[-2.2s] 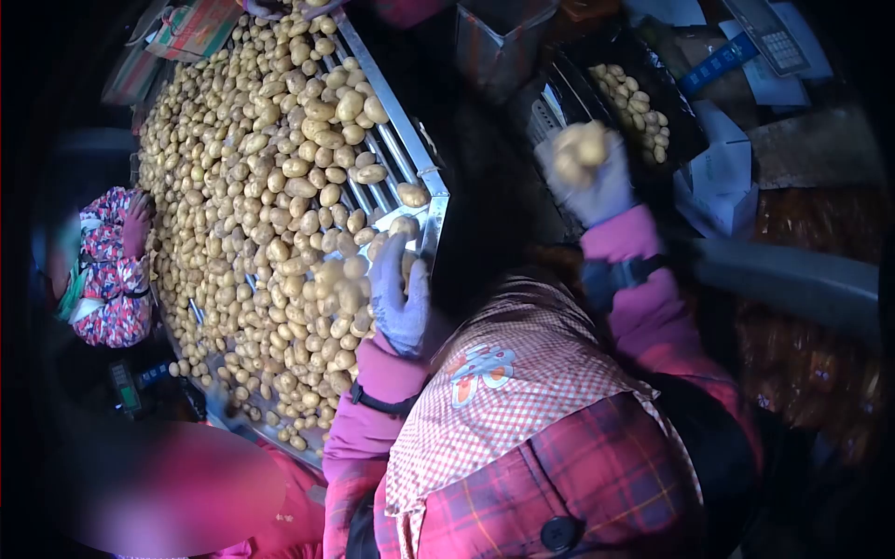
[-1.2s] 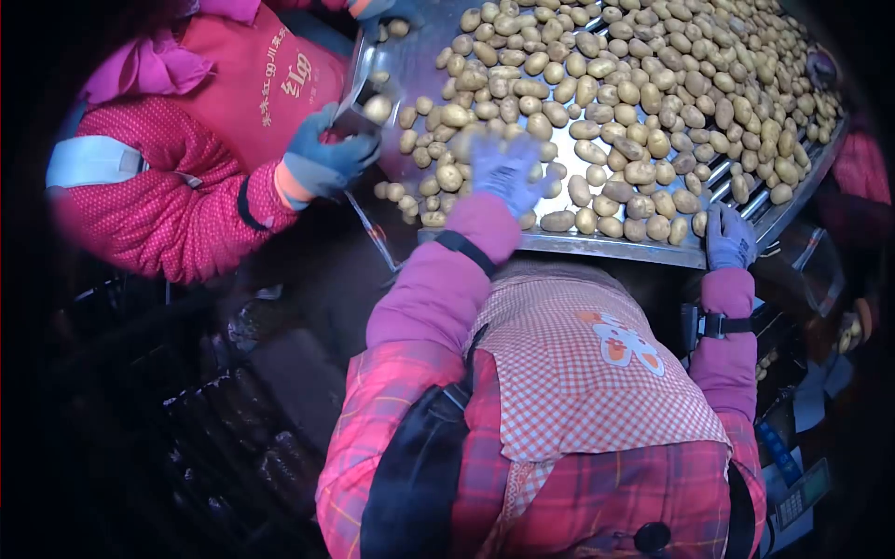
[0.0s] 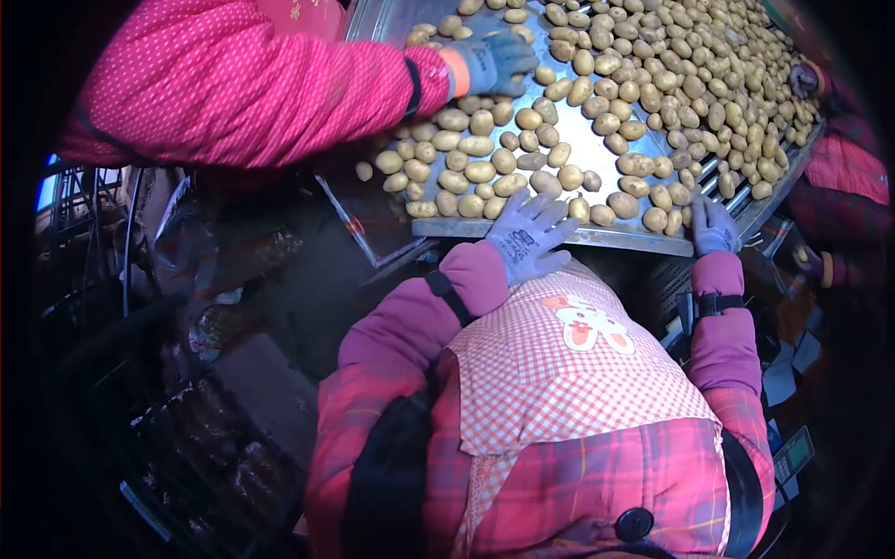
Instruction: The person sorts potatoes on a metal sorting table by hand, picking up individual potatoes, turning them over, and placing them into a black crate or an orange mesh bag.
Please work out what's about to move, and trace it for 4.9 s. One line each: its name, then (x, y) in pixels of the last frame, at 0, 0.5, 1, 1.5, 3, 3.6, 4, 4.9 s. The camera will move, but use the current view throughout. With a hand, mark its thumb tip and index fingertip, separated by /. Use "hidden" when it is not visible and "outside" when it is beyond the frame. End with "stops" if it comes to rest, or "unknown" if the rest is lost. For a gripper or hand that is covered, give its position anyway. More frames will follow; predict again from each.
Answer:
smooth oblong yellow potato: hidden hidden hidden hidden (553, 163) (556, 183) (546, 182) (512, 214)
plump oval potato: hidden hidden hidden hidden hidden (610, 101) (563, 156) (517, 180)
left hand: (555, 246)/(566, 218) (487, 194)/(473, 166) (504, 193)/(489, 159) (525, 187)/(517, 160) (533, 130)/(562, 140) (552, 133)/(572, 135) (555, 133)/(579, 143) (501, 158)/(535, 163)
right hand: (692, 204)/(702, 197) (580, 175)/(589, 135) (588, 108)/(595, 78) (563, 154)/(566, 139) (644, 94)/(642, 73) (601, 108)/(596, 87) (716, 135)/(736, 126) (692, 52)/(710, 35)

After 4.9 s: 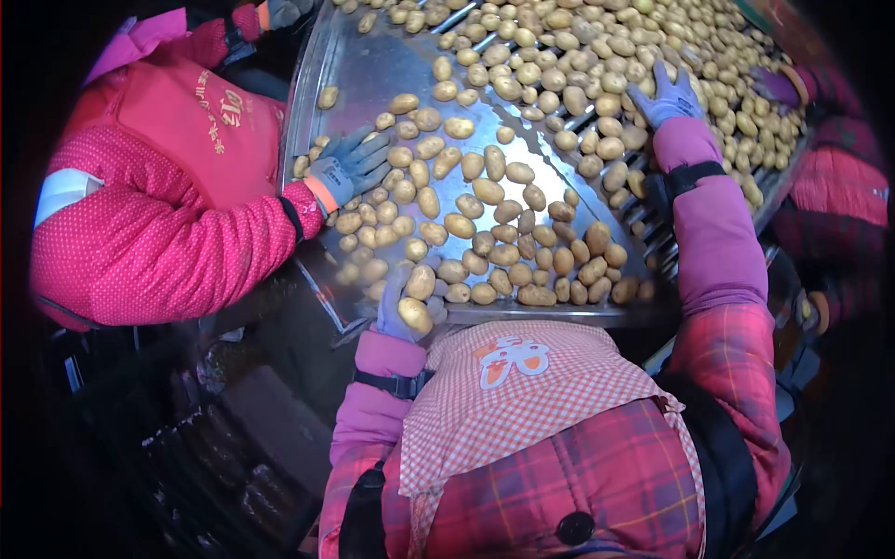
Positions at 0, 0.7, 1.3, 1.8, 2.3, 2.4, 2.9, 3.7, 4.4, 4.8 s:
smooth oblong yellow potato: (415, 316) (428, 294) (421, 286) (450, 282) (419, 299) (401, 308) (404, 293) (460, 284) (489, 251) (482, 241)
plump oval potato: (420, 282) (435, 262) (429, 255) (461, 247) (423, 264) (403, 274) (400, 259) (478, 239) (501, 215) (492, 208)
small oval yellow potato: hidden hidden hidden hidden hidden hidden (497, 170) (493, 268) (520, 238) (509, 227)
left hand: (403, 264)/(439, 261) (418, 243)/(449, 244) (415, 235)/(449, 243) (442, 227)/(480, 232) (402, 247)/(440, 245) (383, 257)/(420, 255) (384, 244)/(425, 232) (463, 216)/(510, 230) (484, 193)/(522, 202) (511, 214)/(515, 203)
right hand: (632, 87)/(656, 60) (566, 129)/(561, 96) (618, 127)/(630, 108) (566, 236)/(578, 202) (476, 242)/(472, 225) (510, 174)/(507, 167) (478, 178)/(488, 160) (559, 186)/(568, 149) (524, 142)/(522, 108) (536, 42)/(540, 18)

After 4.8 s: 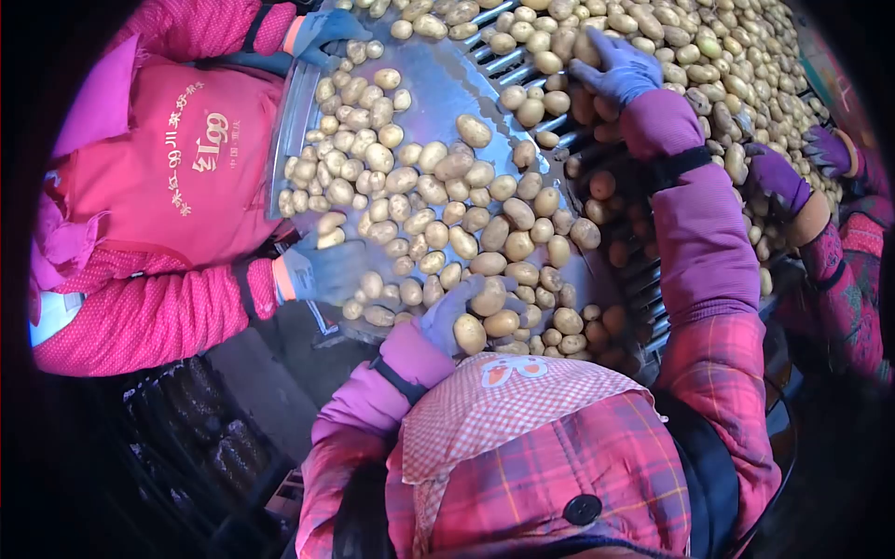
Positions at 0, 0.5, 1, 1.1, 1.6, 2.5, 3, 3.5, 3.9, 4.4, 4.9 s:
smooth oblong yellow potato: (470, 334) (460, 333) (445, 341) (450, 349) (489, 361) (486, 399) (490, 380) (483, 414) (486, 401) (604, 477) hidden
plump oval potato: (487, 296) (473, 292) (444, 294) (445, 298) (499, 315) (505, 359) (506, 343) (508, 387) (516, 380) (629, 472) hidden
small oval yellow potato: (501, 323) (493, 317) (473, 314) (476, 319) (517, 346) (519, 391) (522, 368) (517, 409) (514, 399) (612, 481) hidden
long blemished potato: hidden hidden (553, 108) (511, 200) (536, 300) (548, 352) (542, 340) (546, 395) (542, 389) (628, 480) hidden
pale oval potato: hidden hidden hidden hidden hidden (690, 217) (568, 327) (599, 380) (585, 422) (568, 436) (582, 424)
left hand: (505, 315)/(513, 287) (453, 272)/(498, 274) (417, 276)/(473, 258) (413, 277)/(476, 255) (503, 292)/(534, 276) (484, 331)/(558, 330) (488, 328)/(543, 323) (493, 360)/(556, 370) (517, 359)/(556, 372) (649, 468)/(640, 477) (674, 433)/(670, 433)
right hand: (578, 68)/(589, 36) (531, 69)/(516, 38) (550, 129)/(541, 81) (521, 223)/(502, 168) (700, 116)/(704, 89) (680, 219)/(702, 192) (575, 348)/(563, 301) (586, 392)/(612, 356) (589, 420)/(586, 407) (585, 435)/(579, 425) (598, 420)/(594, 414)

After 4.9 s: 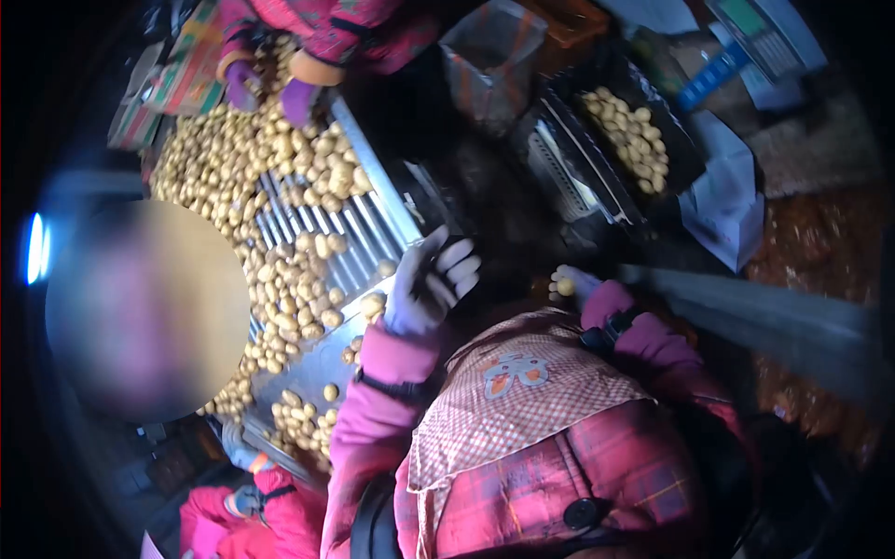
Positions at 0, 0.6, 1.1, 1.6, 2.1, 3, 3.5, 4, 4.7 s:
left hand: (409, 250)/(445, 233) (386, 385)/(365, 369) (373, 427)/(353, 415) (393, 450)/(373, 444) (378, 435)/(353, 438) (375, 433)/(348, 433) (377, 431)/(349, 434) (374, 433)/(350, 432) (376, 434)/(357, 432)
right hand: (560, 266)/(555, 269) (409, 194)/(402, 175) (391, 336)/(355, 317) (367, 344)/(351, 324) (343, 381)/(325, 362) (269, 274)/(261, 251) (245, 285)/(237, 268) (292, 361)/(275, 357) (304, 283)/(298, 262)

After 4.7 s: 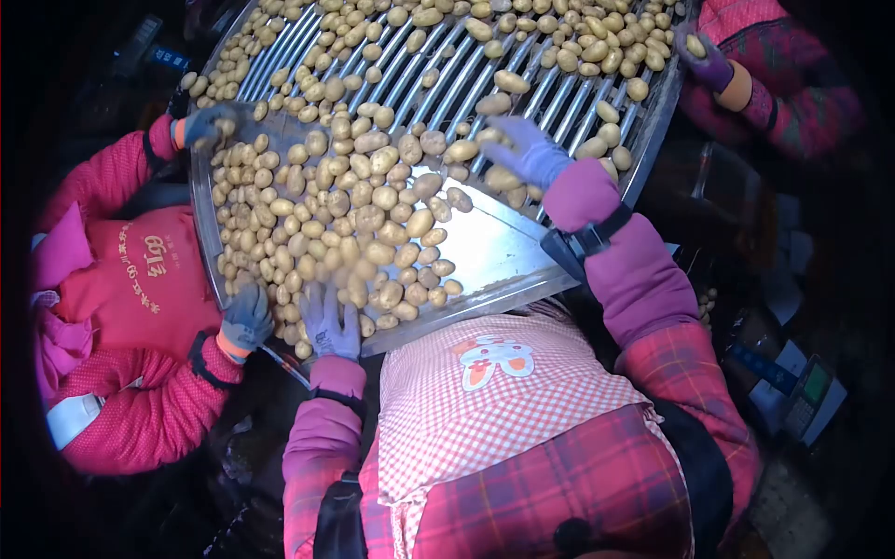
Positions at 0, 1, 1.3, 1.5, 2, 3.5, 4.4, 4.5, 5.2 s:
left hand: (349, 307)/(333, 287) (352, 316)/(331, 295) (353, 317)/(333, 299) (352, 318)/(329, 296) (353, 329)/(337, 306) unknown
right hand: (496, 142)/(505, 117) (563, 205)/(582, 187) (560, 205)/(582, 188) (561, 203)/(582, 189) (556, 198)/(566, 177) (559, 201)/(574, 180) (560, 207)/(581, 190) stops

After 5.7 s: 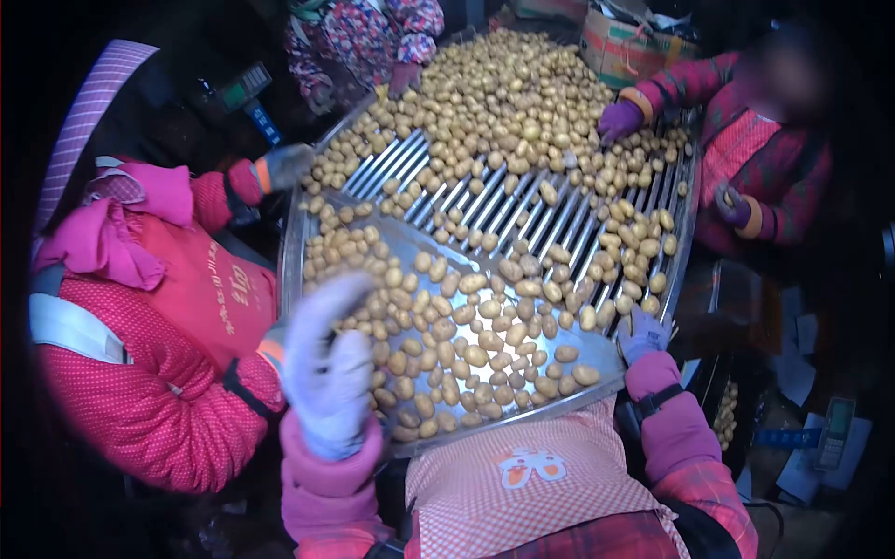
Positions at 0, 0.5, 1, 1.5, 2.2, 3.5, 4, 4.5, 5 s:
left hand: (344, 340)/(331, 282) (328, 329)/(222, 163) (325, 307)/(248, 166) (507, 339)/(499, 307) (459, 340)/(453, 314) (470, 404)/(468, 374) (460, 371)/(466, 364) (474, 337)/(501, 334) (487, 346)/(504, 337)
right hand: (622, 323)/(633, 307) (615, 325)/(626, 309) (615, 324)/(625, 301) (544, 290)/(551, 261) (612, 259)/(614, 248) (539, 353)/(541, 338) (530, 312)/(524, 288) (557, 311)/(556, 288) (563, 300)/(560, 282)

